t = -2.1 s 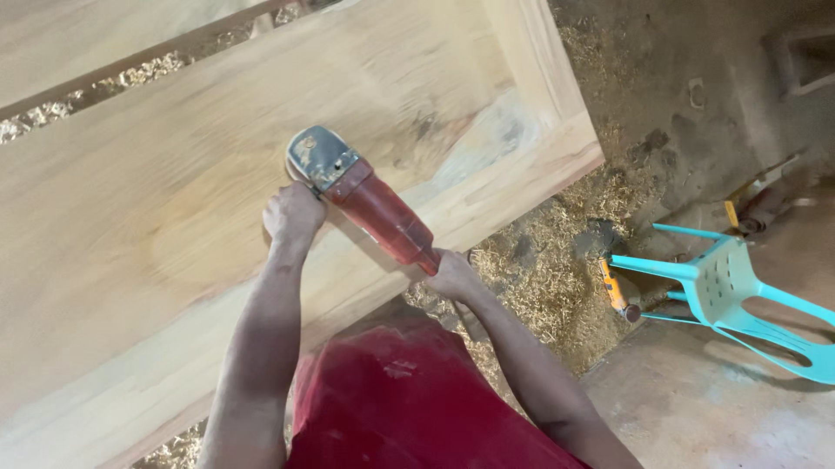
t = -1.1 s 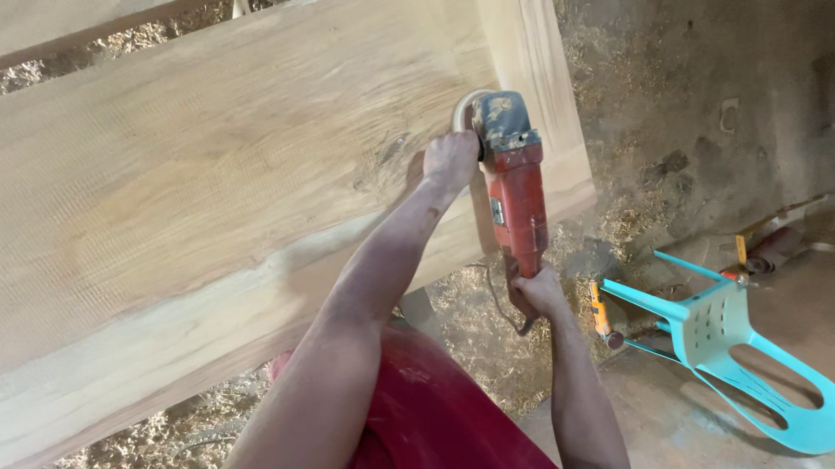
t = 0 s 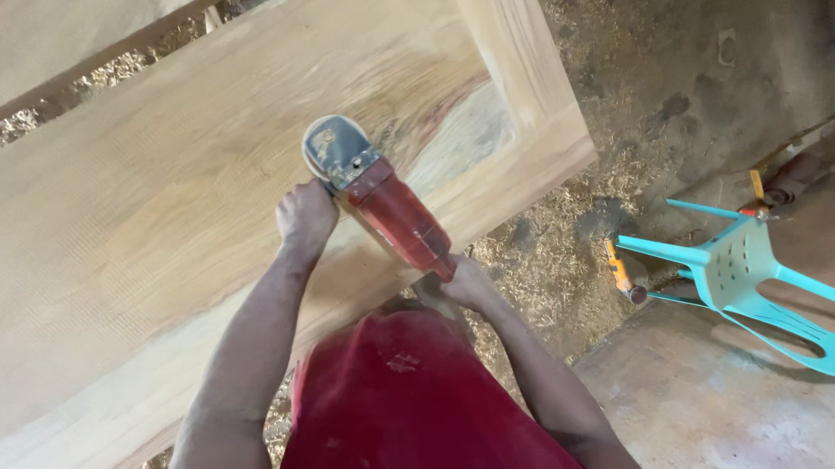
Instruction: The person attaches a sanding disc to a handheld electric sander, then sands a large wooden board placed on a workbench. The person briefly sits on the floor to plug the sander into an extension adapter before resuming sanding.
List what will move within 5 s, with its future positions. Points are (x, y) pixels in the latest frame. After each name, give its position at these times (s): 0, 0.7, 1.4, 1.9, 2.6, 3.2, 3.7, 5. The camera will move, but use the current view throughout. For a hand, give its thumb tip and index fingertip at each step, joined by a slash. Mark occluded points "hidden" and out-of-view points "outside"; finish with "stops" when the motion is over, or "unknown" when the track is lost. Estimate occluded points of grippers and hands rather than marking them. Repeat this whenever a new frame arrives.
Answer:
red and gray electric sander: (378, 198) (485, 185) (400, 200) (386, 204) (445, 197) (391, 206) (462, 190) (461, 185)
left hand: (326, 194)/(321, 198) (428, 159)/(427, 161) (344, 189)/(340, 189) (333, 200)/(330, 202) (391, 174)/(388, 177) (342, 204)/(335, 209) (407, 165)/(405, 169) (406, 160)/(404, 164)
right hand: (445, 285)/(439, 268) (506, 270)/(509, 268) (448, 286)/(447, 275) (442, 291)/(442, 274) (480, 282)/(479, 281) (452, 291)/(447, 276) (493, 275)/(495, 271) (496, 266)/(495, 263)

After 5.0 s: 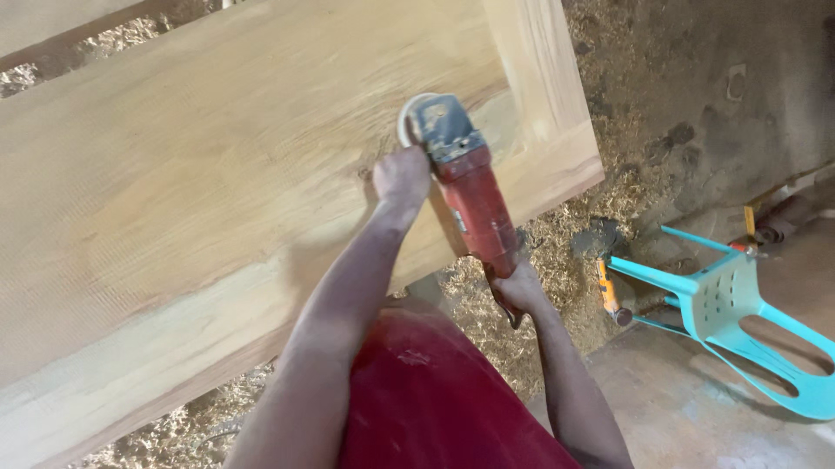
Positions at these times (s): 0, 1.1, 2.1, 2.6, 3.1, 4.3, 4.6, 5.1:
red and gray electric sander: (468, 193) (383, 253) (593, 204) (532, 213) (582, 204) (597, 237) (571, 242) (488, 278)
left hand: (416, 161)/(413, 165) (332, 250)/(328, 252) (553, 169)/(549, 171) (496, 193)/(485, 194) (548, 179)/(539, 181) (566, 211)/(560, 211) (532, 216)/(529, 217) (436, 262)/(435, 260)
right hand: (494, 277)/(493, 274) (432, 335)/(436, 319) (595, 292)/(591, 282) (560, 293)/(561, 288) (590, 286)/(587, 276) (596, 320)/(598, 311) (577, 325)/(579, 312) (508, 343)/(514, 346)

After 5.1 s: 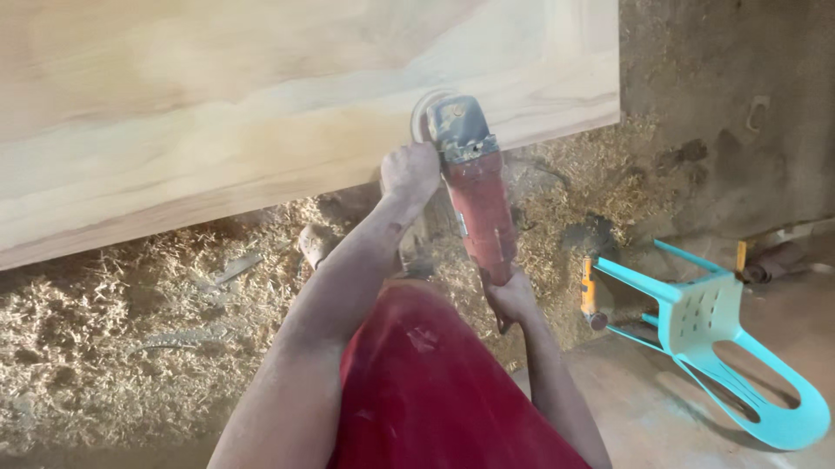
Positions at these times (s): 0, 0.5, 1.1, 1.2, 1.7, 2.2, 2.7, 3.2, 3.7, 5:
red and gray electric sander: (476, 193) (363, 215) (419, 204) (450, 196) (482, 165) (398, 167) (250, 179) (327, 174) (459, 158) (211, 157)
left hand: (424, 162)/(424, 163) (309, 192)/(300, 201) (369, 175)/(359, 190) (401, 162)/(397, 167) (429, 129)/(430, 129) (329, 144)/(333, 145) (183, 175)/(178, 187) (266, 155)/(262, 165) (406, 113)/(405, 117) (140, 138)/(140, 136)
right hand: (481, 268)/(487, 277) (399, 310)/(407, 295) (445, 294)/(451, 295) (467, 293)/(468, 286) (493, 265)/(492, 254) (435, 255)/(442, 259) (326, 269)/(339, 268) (381, 275)/(386, 264) (472, 262)/(472, 253) (277, 264)/(285, 247)

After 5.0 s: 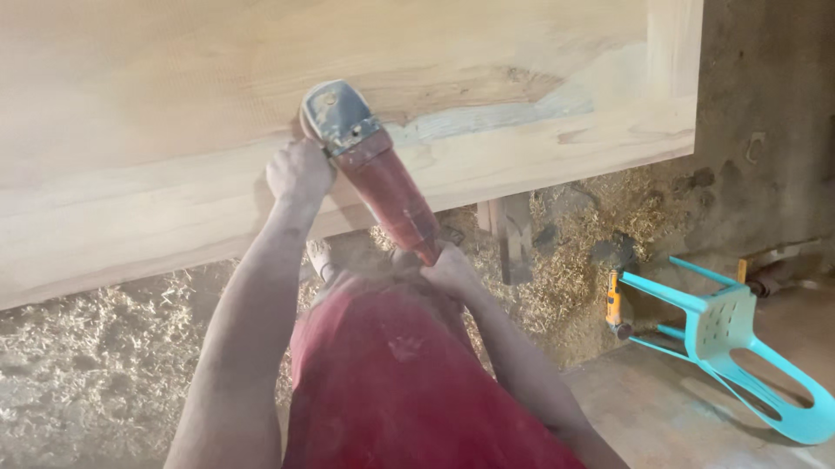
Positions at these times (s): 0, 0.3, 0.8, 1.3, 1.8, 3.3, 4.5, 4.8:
red and gray electric sander: (376, 177) (391, 177) (465, 180) (486, 177) (425, 182) (464, 156) (422, 164) (470, 155)
left hand: (320, 159)/(315, 157) (335, 163)/(330, 163) (413, 156)/(409, 159) (439, 145)/(436, 148) (373, 168)/(368, 174) (415, 140)/(412, 145) (375, 153)/(365, 159) (427, 139)/(418, 145)
right hand: (426, 270)/(425, 256) (437, 270)/(440, 266) (488, 262)/(493, 262) (493, 258)/(498, 269) (457, 259)/(463, 260) (502, 250)/(502, 238) (479, 249)/(479, 233) (511, 249)/(511, 247)

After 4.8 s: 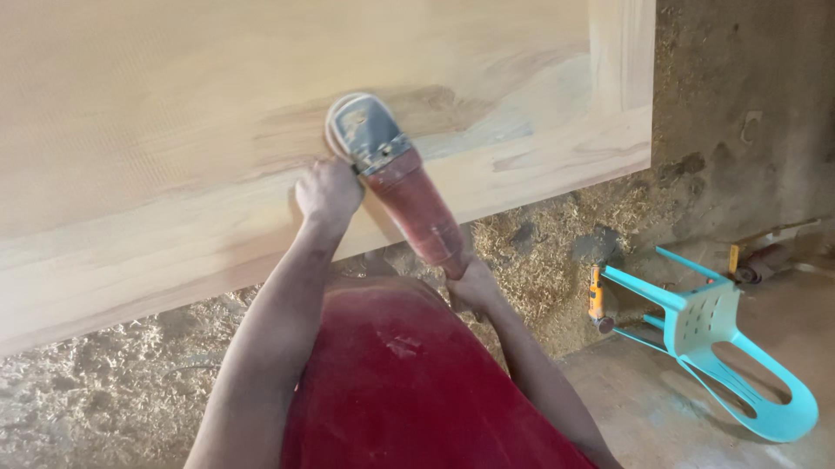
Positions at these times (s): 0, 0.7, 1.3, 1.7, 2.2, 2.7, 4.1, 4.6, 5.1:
red and gray electric sander: (401, 186) (443, 184) (249, 194) (372, 162) (555, 115) (529, 89) (205, 105) (322, 70) (378, 49)
left hand: (348, 176)/(341, 181) (386, 160)/(385, 164) (194, 198)/(189, 205) (314, 149)/(310, 155) (515, 60)/(509, 66) (480, 40)/(478, 47) (137, 95)/(126, 103) (236, 35)/(237, 41) outside/(302, 9)
right hand: (451, 281)/(452, 277) (466, 267)/(469, 273) (348, 271)/(347, 253) (415, 251)/(428, 250) (541, 218)/(541, 207) (521, 203)/(517, 194) (319, 201)/(327, 187) (387, 192)/(389, 187) (410, 173)/(415, 171)

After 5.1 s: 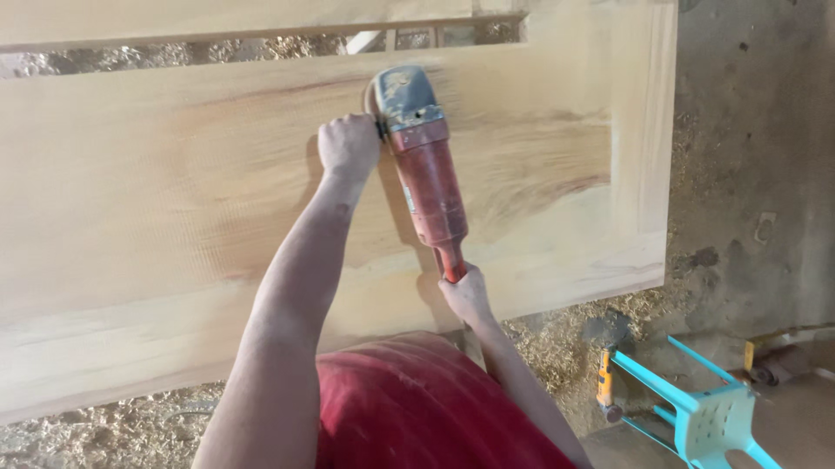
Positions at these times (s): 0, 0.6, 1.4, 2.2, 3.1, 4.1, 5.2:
red and gray electric sander: (427, 173) (390, 159) (574, 144) (379, 137) (486, 135) (575, 154) (599, 115)
left hand: (365, 130)/(366, 137) (326, 125)/(325, 133) (535, 86)/(532, 91) (321, 115)/(313, 123) (432, 91)/(428, 98) (548, 91)/(542, 93) (573, 50)/(562, 56)
right hand: (441, 278)/(446, 275) (431, 264)/(435, 258) (550, 253)/(555, 258) (433, 246)/(436, 234) (500, 248)/(503, 247) (551, 261)/(555, 264) (581, 228)/(584, 230)

